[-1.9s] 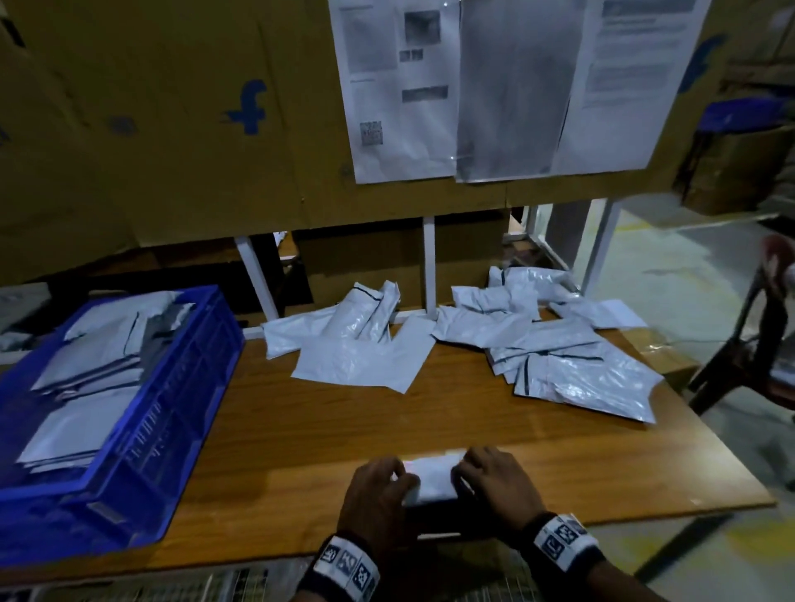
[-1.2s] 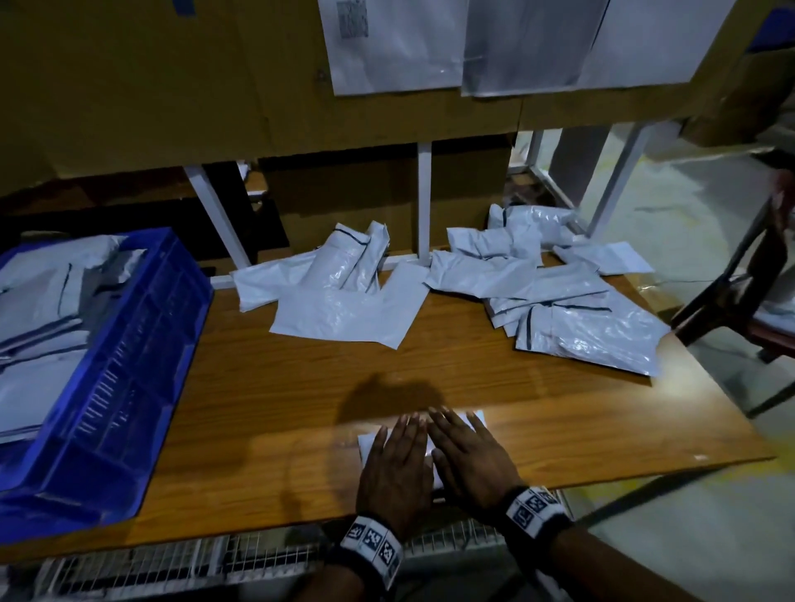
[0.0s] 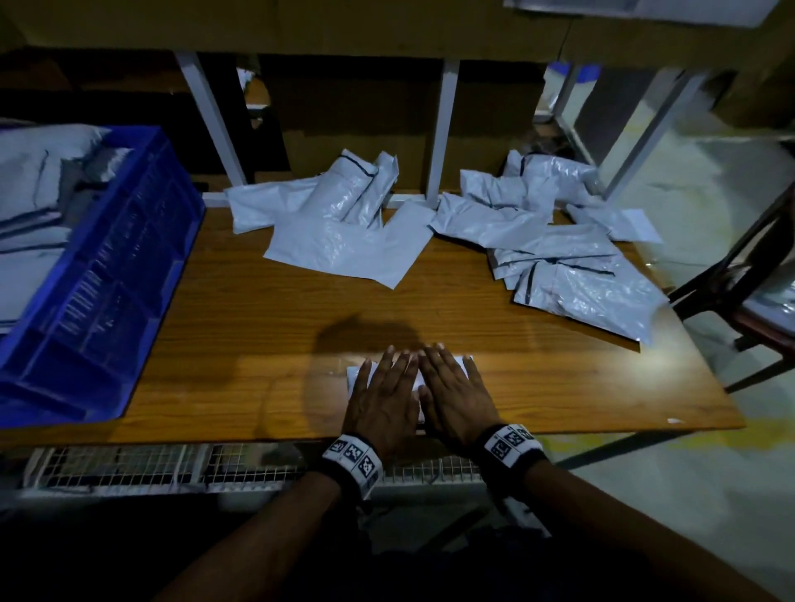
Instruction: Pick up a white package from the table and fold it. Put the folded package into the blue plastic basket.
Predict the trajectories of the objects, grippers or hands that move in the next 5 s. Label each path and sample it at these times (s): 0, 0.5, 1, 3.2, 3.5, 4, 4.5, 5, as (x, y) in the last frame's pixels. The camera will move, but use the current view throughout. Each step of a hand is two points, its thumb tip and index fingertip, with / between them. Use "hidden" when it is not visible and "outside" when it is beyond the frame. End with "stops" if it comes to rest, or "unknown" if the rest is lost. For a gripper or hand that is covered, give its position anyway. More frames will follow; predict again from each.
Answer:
white plastic package: (414, 392) (400, 392) (354, 389) hidden (25, 283) (31, 269) stops
left hand: (418, 392)/(413, 357) (394, 436)/(372, 379) (284, 385)/(284, 392) outside outside outside (134, 315)/(157, 301) (310, 230)/(301, 226)
right hand: (424, 386)/(424, 355) (432, 413)/(424, 378) (406, 362)/(400, 363) unknown

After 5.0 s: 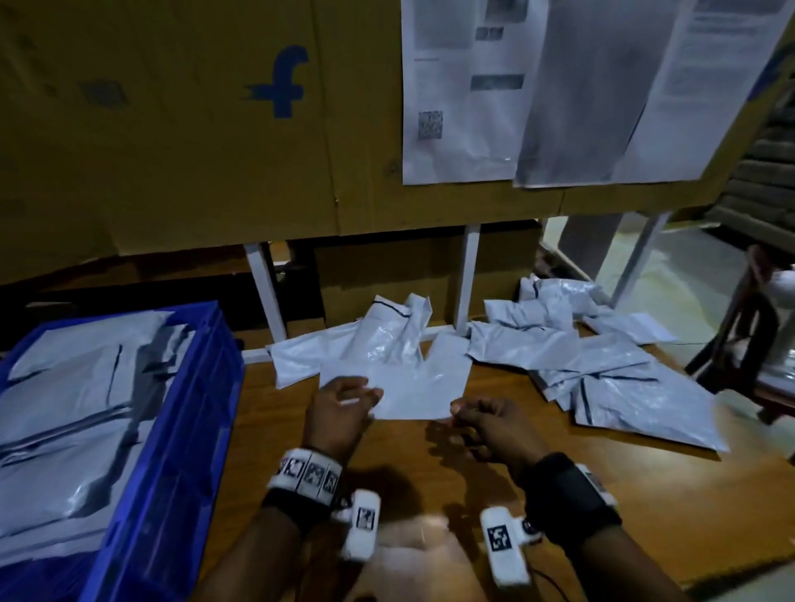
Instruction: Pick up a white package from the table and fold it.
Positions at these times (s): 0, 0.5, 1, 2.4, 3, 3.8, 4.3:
white package with black stripe: (376, 333) (383, 328) (423, 290) (486, 562) stops
left hand: (384, 387)/(371, 383) (394, 347)/(361, 319) (433, 312)/(409, 281) (512, 551)/(489, 518) (510, 556)/(484, 511) stops
right hand: (457, 405)/(452, 410) (453, 352)/(448, 354) (503, 334)/(497, 346) (514, 529)/(507, 494) stops

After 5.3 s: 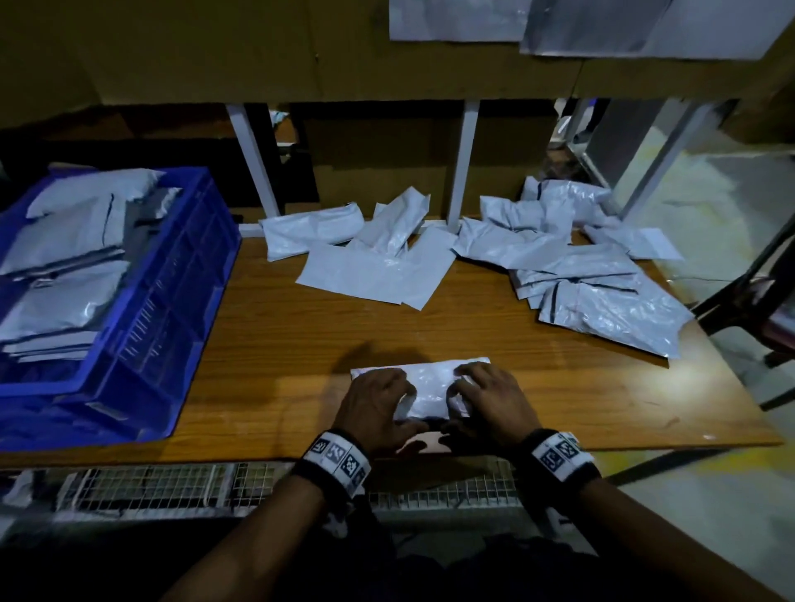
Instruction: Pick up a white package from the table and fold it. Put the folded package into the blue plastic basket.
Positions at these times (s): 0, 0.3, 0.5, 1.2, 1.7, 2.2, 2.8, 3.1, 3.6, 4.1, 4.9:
white package with black stripe: (424, 389) (420, 389) (421, 393) (422, 393) (423, 392) (424, 392) (423, 418) (409, 374) (298, 396) outside outside
left hand: (426, 421)/(409, 400) (417, 377)/(411, 347) (414, 404)/(408, 355) (416, 398)/(407, 356) (416, 387)/(406, 356) (414, 399)/(406, 359) (422, 407)/(399, 380) (405, 378)/(387, 397) (225, 399)/(204, 396) outside outside
right hand: (451, 424)/(456, 400) (426, 373)/(424, 358) (426, 378)/(424, 357) (427, 378)/(425, 356) (428, 377)/(426, 353) (425, 378)/(427, 353) (464, 382)/(466, 365) (458, 398)/(470, 372) (368, 414)/(370, 395) (79, 388)/(127, 351) (81, 264)/(96, 266)

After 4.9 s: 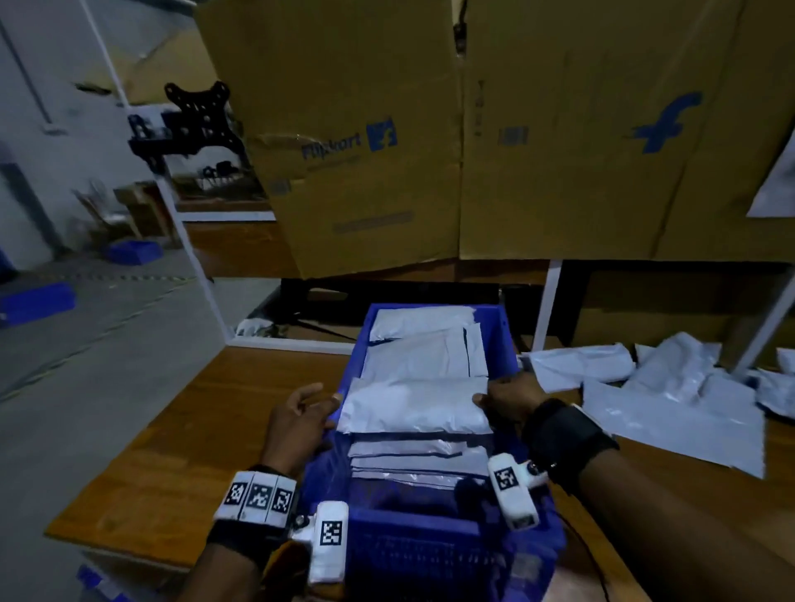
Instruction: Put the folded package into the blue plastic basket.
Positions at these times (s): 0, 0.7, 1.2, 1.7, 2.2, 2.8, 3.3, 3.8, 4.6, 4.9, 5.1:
white package with black stripe: (414, 406) (412, 418) (402, 443) (421, 419) (437, 416) (423, 421) stops
left hand: (336, 395)/(325, 383) (347, 391)/(340, 380) (353, 393)/(342, 382) (411, 438)/(405, 405) (399, 437)/(412, 405) (391, 412)/(397, 394) (386, 408)/(394, 389) (393, 404)/(397, 382) (405, 361)/(409, 345) (408, 352)/(405, 354) (415, 350)/(424, 345)
right hand: (471, 394)/(485, 397) (477, 412)/(482, 411) (453, 420)/(465, 418) (456, 403)/(472, 401) (477, 378)/(486, 377) (432, 473)/(423, 475) (433, 493)/(406, 479) (430, 464)/(411, 455) (458, 341)/(461, 342) (458, 364)/(462, 355) (459, 370)/(465, 363)

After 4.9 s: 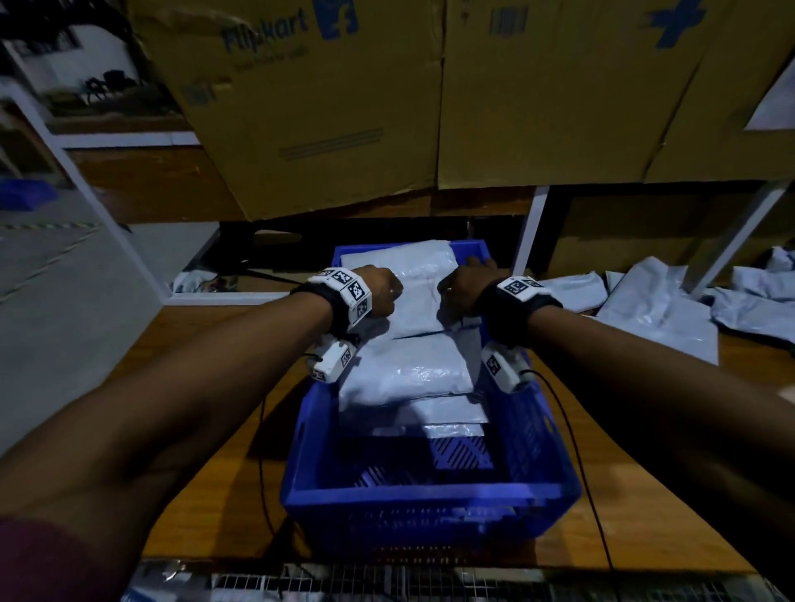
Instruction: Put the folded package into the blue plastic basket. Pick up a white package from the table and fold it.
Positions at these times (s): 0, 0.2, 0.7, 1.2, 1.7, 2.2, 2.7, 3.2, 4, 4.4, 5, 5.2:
flat white package: (652, 340) (652, 340) (652, 340) (652, 340) (652, 340) (658, 344) (632, 354) outside outside stops
left hand: (389, 302)/(386, 304) (397, 299)/(405, 291) (397, 291)/(401, 277) (612, 316)/(618, 299) outside (605, 334)/(580, 326) (589, 339)/(564, 337) (762, 475)/(727, 463) outside/(746, 466) (793, 515)/(743, 466) outside/(755, 467) outside/(757, 469)
right hand: (448, 312)/(450, 300) (446, 317)/(452, 307) (447, 289)/(453, 275) (653, 315)/(645, 307) outside (708, 353)/(711, 346) (676, 341)/(676, 343) outside outside/(792, 470) outside/(790, 472) outside/(784, 476) outside/(784, 475)

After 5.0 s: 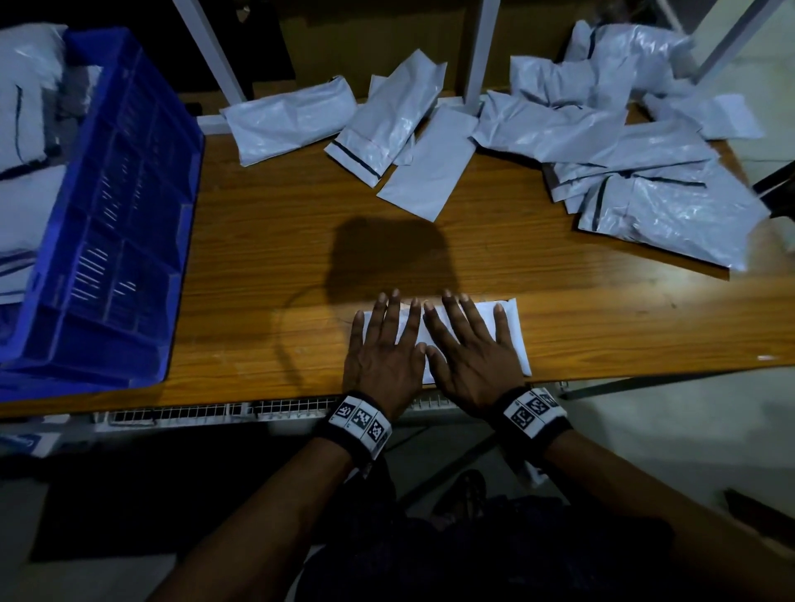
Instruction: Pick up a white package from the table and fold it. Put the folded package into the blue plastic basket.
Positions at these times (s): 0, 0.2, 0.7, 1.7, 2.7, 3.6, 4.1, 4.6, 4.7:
flat white package: (441, 341) (441, 343) (442, 341) (384, 343) outside (61, 310) (69, 314) (23, 321) (38, 320)
left hand: (420, 345)/(411, 302) (420, 345)/(414, 303) (421, 344)/(417, 303) (314, 349)/(287, 339) outside outside outside outside outside
right hand: (431, 348)/(433, 308) (432, 349)/(432, 308) (432, 346)/(432, 306) (467, 333)/(480, 339) outside (37, 271)/(57, 268) (41, 279)/(51, 271) outside outside

